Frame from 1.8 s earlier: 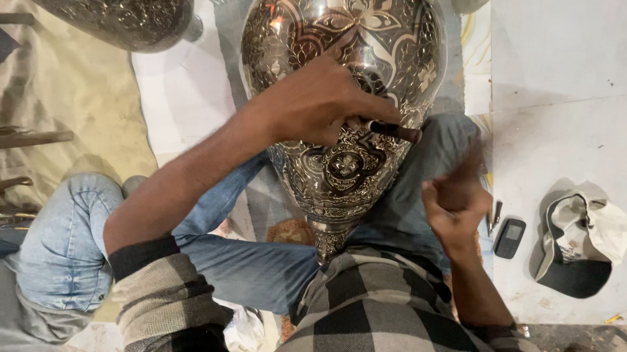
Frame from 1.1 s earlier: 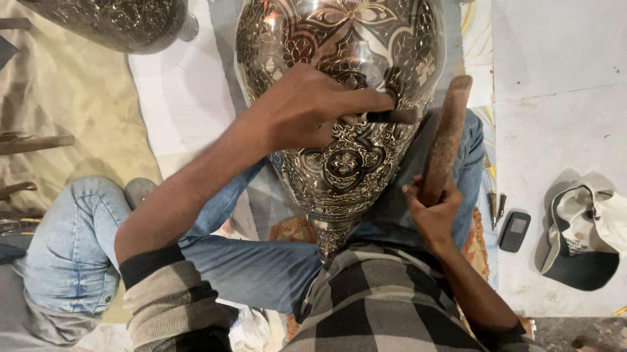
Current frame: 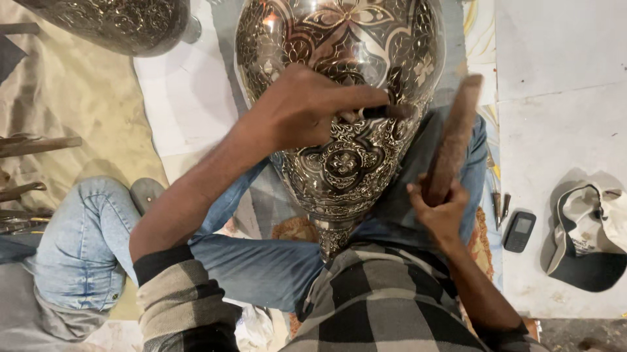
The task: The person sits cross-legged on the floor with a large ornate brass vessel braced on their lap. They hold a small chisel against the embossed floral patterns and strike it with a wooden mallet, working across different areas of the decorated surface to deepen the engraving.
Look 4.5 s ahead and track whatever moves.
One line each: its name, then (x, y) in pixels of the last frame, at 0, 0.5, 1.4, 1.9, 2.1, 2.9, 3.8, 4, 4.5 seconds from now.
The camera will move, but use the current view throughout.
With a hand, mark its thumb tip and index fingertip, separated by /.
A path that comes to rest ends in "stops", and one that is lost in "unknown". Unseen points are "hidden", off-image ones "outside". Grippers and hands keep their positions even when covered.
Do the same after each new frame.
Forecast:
small dark metal chisel: (386, 112) (382, 110) (376, 107) (377, 109) (367, 112) (384, 109) (386, 133) (356, 75) (373, 97)
wooden mallet stick: (453, 140) (423, 107) (432, 75) (445, 89) (401, 90) (423, 125) (425, 135) (452, 133) (428, 90)
left hand: (329, 102)/(385, 97) (329, 110)/(374, 95) (327, 99)/(376, 90) (329, 101)/(378, 92) (334, 102)/(378, 97) (330, 116)/(379, 94) (337, 117)/(383, 123) (356, 103)/(364, 100) (331, 104)/(367, 84)
right hand: (411, 186)/(422, 179) (456, 154)/(471, 144) (446, 146)/(458, 132) (442, 143)/(455, 132) (444, 147)/(459, 126) (407, 182)/(421, 172) (428, 176)/(441, 173) (417, 183)/(429, 177) (439, 156)/(454, 143)

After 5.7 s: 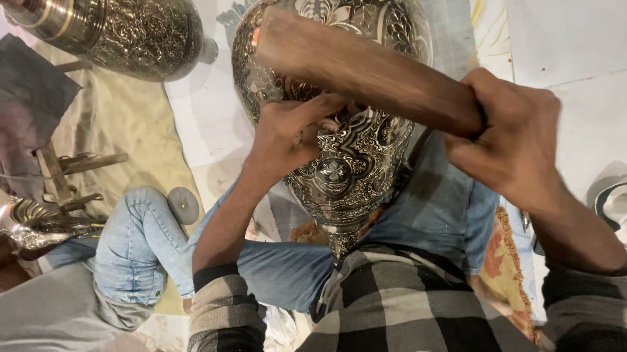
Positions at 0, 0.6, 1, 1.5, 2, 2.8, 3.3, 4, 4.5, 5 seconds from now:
small dark metal chisel: (343, 113) (347, 110) (350, 107) (353, 104) (368, 115) (345, 104) (345, 106) (351, 103) stops
wooden mallet stick: (377, 78) (374, 87) (370, 89) (424, 66) (483, 69) (439, 73) (358, 64) (404, 46) (373, 65) (377, 55)
left hand: (306, 124)/(342, 96) (310, 129)/(342, 104) (307, 130)/(343, 105) (316, 121)/(343, 94) (321, 130)/(359, 102) (314, 117)/(337, 90) (317, 115)/(333, 93) (314, 125)/(339, 92) (313, 124)/(344, 90) (311, 126)/(344, 95)
right hand: (446, 132)/(458, 114) (447, 146)/(453, 124) (436, 135)/(443, 118) (422, 137)/(432, 120) (452, 138)/(466, 120) (432, 141)/(448, 133) (452, 117)/(468, 96) (458, 125)/(459, 100) (459, 126)/(469, 101) (443, 116)/(450, 99)

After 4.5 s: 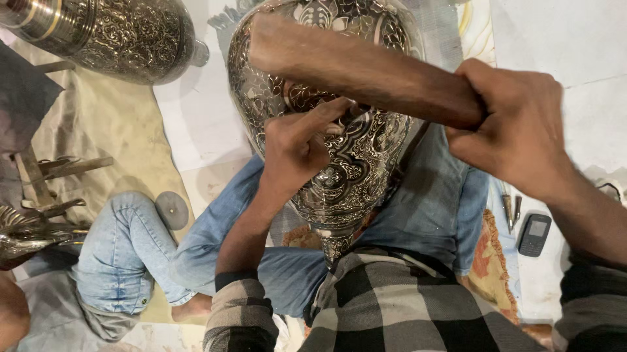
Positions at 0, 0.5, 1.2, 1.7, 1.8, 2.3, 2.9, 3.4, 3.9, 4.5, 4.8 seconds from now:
small dark metal chisel: (348, 114) (351, 114) (354, 108) (372, 112) (363, 109) (338, 105) (340, 104) (340, 112) (349, 103) (353, 104) (297, 98)
wooden mallet stick: (370, 74) (374, 64) (462, 50) (446, 71) (390, 76) (499, 49) (346, 44) (343, 77) (388, 38) (412, 40) (420, 60)
left hand: (311, 131)/(343, 98) (310, 132)/(343, 103) (320, 134)/(344, 96) (322, 140)/(359, 101) (325, 127)/(353, 103) (314, 134)/(327, 98) (312, 135)/(325, 97) (312, 135)/(328, 104) (313, 127)/(333, 95) (313, 125)/(336, 93) (320, 117)/(305, 92)
right hand: (453, 134)/(463, 110) (437, 124)/(444, 109) (447, 116)/(459, 103) (446, 134)/(455, 119) (448, 141)/(457, 124) (448, 106)/(459, 95) (445, 118)/(457, 98) (446, 109)/(461, 88) (438, 103)/(449, 78) (459, 108)/(469, 82) (409, 130)/(417, 111)

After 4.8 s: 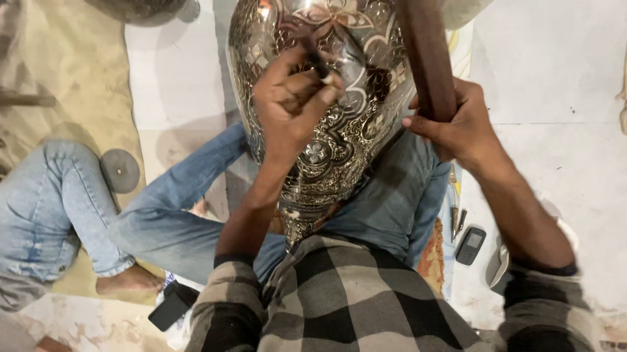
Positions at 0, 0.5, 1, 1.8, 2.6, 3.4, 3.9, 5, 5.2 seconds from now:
small dark metal chisel: (315, 59) (349, 75) (368, 73) (341, 77) (341, 82) (344, 80) (345, 73) (389, 121) (391, 125)
wooden mallet stick: (427, 57) (497, 38) (425, 37) (474, 24) (318, 37) (325, 34) outside (404, 157) (413, 153)
left hand: (331, 85)/(326, 54) (332, 87)/(341, 65) (335, 93)/(358, 65) (329, 88)/(332, 69) (324, 94)/(329, 69) (332, 87)/(335, 74) (327, 90)/(338, 67) (349, 104)/(397, 106) (360, 111)/(395, 114)
right hand: (404, 120)/(413, 104) (434, 81)/(450, 53) (449, 95)/(465, 67) (445, 77)/(460, 47) (433, 73)/(439, 39) (431, 74)/(436, 33) (423, 62)/(426, 13) (372, 196)/(382, 188) (376, 191)/(388, 185)

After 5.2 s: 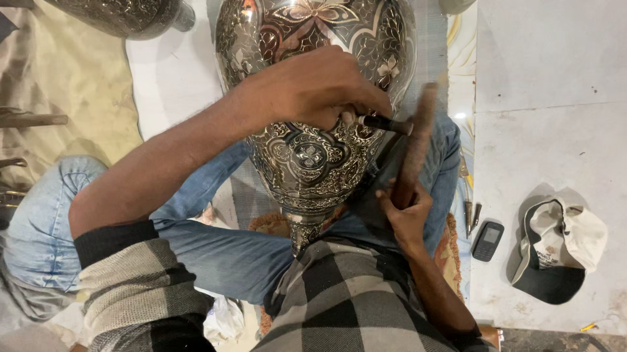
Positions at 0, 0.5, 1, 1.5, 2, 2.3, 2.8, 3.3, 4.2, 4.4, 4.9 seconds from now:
small dark metal chisel: (384, 123) (383, 128) (384, 127) (385, 119) (397, 77) (396, 96) (394, 117) (395, 111) stops
wooden mallet stick: (415, 149) (457, 160) (424, 146) (473, 147) (448, 134) (429, 136) (437, 141) (431, 116) (485, 108) (469, 106) (522, 115)
left hand: (351, 111)/(387, 112) (348, 114)/(385, 116) (352, 109)/(379, 114) (342, 105)/(390, 104) (351, 74)/(393, 63) (353, 96)/(395, 82) (356, 100)/(389, 104) (356, 96)/(400, 99) (349, 101)/(400, 92) (352, 103)/(402, 93) (345, 98)/(401, 97)
right hand: (379, 190)/(391, 183) (387, 179)/(400, 176) (392, 177)/(405, 175) (399, 180)/(416, 173) (399, 181)/(412, 174) (382, 180)/(394, 176) (402, 172)/(413, 172) (388, 171)/(399, 165) (417, 153)/(432, 146) (411, 154)/(427, 151) (411, 154)/(428, 147)

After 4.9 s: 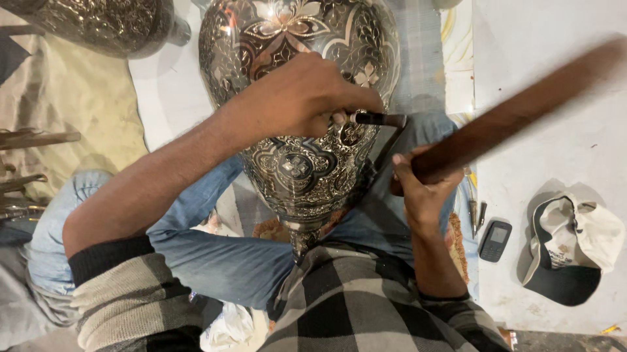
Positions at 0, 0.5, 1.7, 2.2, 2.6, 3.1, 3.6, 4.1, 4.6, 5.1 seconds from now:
small dark metal chisel: (376, 118) (374, 121) (380, 115) (381, 109) (380, 108) (381, 108) (383, 111) (383, 112) (382, 114) (363, 83)
wooden mallet stick: (509, 115) (440, 97) (466, 119) (417, 106) (527, 127) (421, 102) (472, 107) (499, 117) (435, 94) (410, 113)
left hand: (322, 108)/(377, 105) (333, 106)/(380, 105) (329, 109)/(375, 102) (336, 110)/(383, 95) (335, 108)/(377, 91) (339, 100)/(383, 91) (333, 105)/(386, 93) (332, 101)/(383, 94) (342, 103)/(388, 96) (302, 82)/(355, 65)
right hand: (399, 159)/(415, 152) (393, 159)/(406, 153) (397, 162)/(412, 156) (383, 163)/(395, 158) (412, 156)/(430, 153) (400, 156)/(413, 154) (396, 153)/(410, 151) (401, 153)/(418, 149) (401, 156)/(409, 152) (393, 168)/(406, 159)

